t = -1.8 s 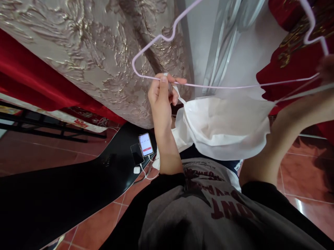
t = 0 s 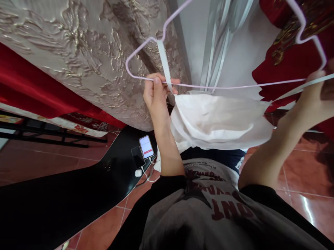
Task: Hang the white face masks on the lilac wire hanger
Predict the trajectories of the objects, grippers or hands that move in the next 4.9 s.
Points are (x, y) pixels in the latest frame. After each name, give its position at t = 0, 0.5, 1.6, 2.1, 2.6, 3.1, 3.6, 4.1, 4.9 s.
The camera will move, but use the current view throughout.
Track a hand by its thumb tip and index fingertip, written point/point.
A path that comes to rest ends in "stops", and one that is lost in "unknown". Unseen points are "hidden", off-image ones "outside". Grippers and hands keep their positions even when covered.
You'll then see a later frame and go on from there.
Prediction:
lilac wire hanger: (222, 87) (218, 87) (210, 85) (208, 86) (216, 88) (226, 89) (217, 87) (219, 89) (225, 87)
white fabric mask with straps: (219, 121) (203, 124) (205, 122) (205, 124) (214, 118) (220, 125) (194, 121) (200, 126) (216, 122)
left hand: (155, 68)/(162, 82) (154, 69)/(165, 83) (152, 67)/(163, 77) (152, 73)/(163, 80) (154, 73)/(166, 83) (163, 71)/(169, 85) (133, 92)/(132, 78) (154, 50)/(161, 51) (156, 73)/(165, 81)
right hand: (319, 73)/(330, 61) (247, 77)/(246, 46) (251, 91)/(262, 82) (248, 89)/(245, 96) (329, 40)/outside outside/(325, 50) (223, 89)/(224, 93) (220, 93)/(219, 95) (303, 79)/(329, 58)

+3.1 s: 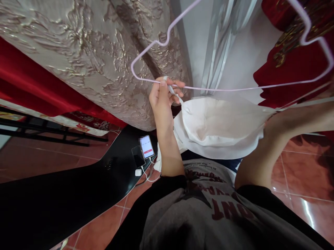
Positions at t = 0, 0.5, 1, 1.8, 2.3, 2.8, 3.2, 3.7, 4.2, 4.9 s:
lilac wire hanger: (227, 90) (218, 88) (220, 90) (226, 88) (225, 91) (223, 91) (223, 86) (231, 88) (219, 86) (227, 90)
white fabric mask with straps: (220, 126) (195, 122) (201, 126) (216, 123) (219, 123) (211, 126) (203, 122) (195, 121) (207, 124) (203, 125)
left hand: (164, 71)/(170, 86) (135, 92)/(134, 78) (156, 51)/(163, 52) (157, 74)/(166, 81) (163, 76)/(164, 81) (164, 78)/(163, 81) (173, 91)/(181, 95) (132, 76)/(124, 65) (150, 75)/(162, 82) (151, 76)/(160, 84)
right hand: outside/(326, 53) (224, 90)/(225, 94) (221, 94)/(221, 96) (305, 81)/(330, 61) (297, 56)/(304, 57) (240, 81)/(241, 54) (214, 95)/(209, 88) (216, 98)/(212, 90) (260, 90)/(261, 87) (265, 72)/(256, 60)

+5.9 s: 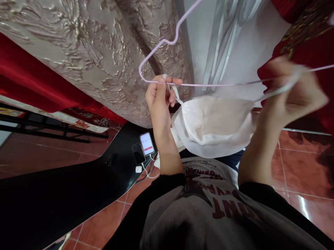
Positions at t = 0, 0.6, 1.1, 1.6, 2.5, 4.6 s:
lilac wire hanger: (237, 84) (232, 84) (232, 84) (229, 84) (233, 81) (226, 83)
white fabric mask with straps: (215, 125) (198, 122) (205, 123) (225, 119) (210, 121) (218, 116)
left hand: (157, 70)/(168, 83) (151, 58)/(144, 47) (151, 60)/(160, 70) (145, 70)/(159, 83) (154, 69)/(165, 83) (158, 70)/(165, 79)

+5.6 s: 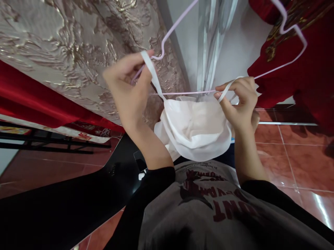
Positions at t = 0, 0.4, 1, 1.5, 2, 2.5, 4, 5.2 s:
lilac wire hanger: (214, 91) (214, 89) (216, 89) (212, 84) (212, 89) (207, 86) (214, 89) (213, 88)
white fabric mask with straps: (196, 128) (199, 126) (217, 120) (202, 123) (199, 121) (205, 120) (219, 117) (201, 124)
left hand: (154, 61)/(153, 54) (135, 74)/(145, 79) (142, 82)/(156, 88) (154, 81)/(164, 88) (103, 79)/(118, 63) (152, 81)/(161, 88) (158, 81)/(163, 90) (154, 56)/(154, 60)
right hand: (214, 95)/(215, 94) (210, 97)/(210, 95) (285, 55)/(291, 35) (208, 92)/(204, 82) (203, 98)/(198, 90) (241, 91)/(251, 76) (241, 62)/(246, 35) (209, 99)/(211, 91)

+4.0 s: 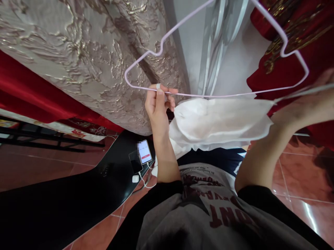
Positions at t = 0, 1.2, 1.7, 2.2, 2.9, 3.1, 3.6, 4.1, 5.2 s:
lilac wire hanger: (217, 96) (215, 95) (216, 94) (216, 95) (212, 96) (210, 95) (212, 94) (209, 97) (210, 94)
white fabric mask with straps: (220, 124) (201, 129) (211, 127) (202, 129) (194, 128) (189, 125) (206, 131) (200, 129) (194, 128)
left hand: (163, 84)/(166, 93) (161, 61)/(161, 64) (156, 81)/(167, 87) (158, 80)/(168, 89) (126, 73)/(119, 63) (141, 83)/(137, 78) (159, 79)/(168, 91) (157, 80)/(167, 93) (145, 90)/(151, 89)
right hand: (244, 74)/(249, 50) (211, 106)/(212, 97) (291, 85)/(311, 76) (270, 63)/(297, 40) (210, 103)/(204, 94) (208, 104)/(202, 94) (247, 96)/(243, 98) (234, 91)/(235, 79) (210, 102)/(209, 97)

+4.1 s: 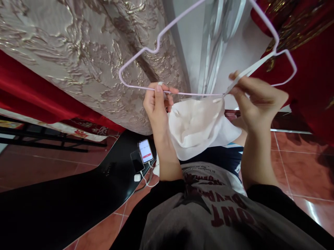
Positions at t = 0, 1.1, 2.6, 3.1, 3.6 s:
lilac wire hanger: (209, 95) (210, 92) (214, 93) (215, 94) (216, 90)
white fabric mask with straps: (200, 128) (194, 127) (208, 127) (203, 128) (202, 125)
left hand: (157, 79)/(167, 92) (144, 89)/(150, 88) (151, 78)/(161, 87) (153, 77)/(163, 88) unknown
right hand: (234, 89)/(235, 76) (210, 100)/(209, 96) (279, 87)/(286, 78) (263, 60)/(271, 35) (211, 96)/(208, 93)

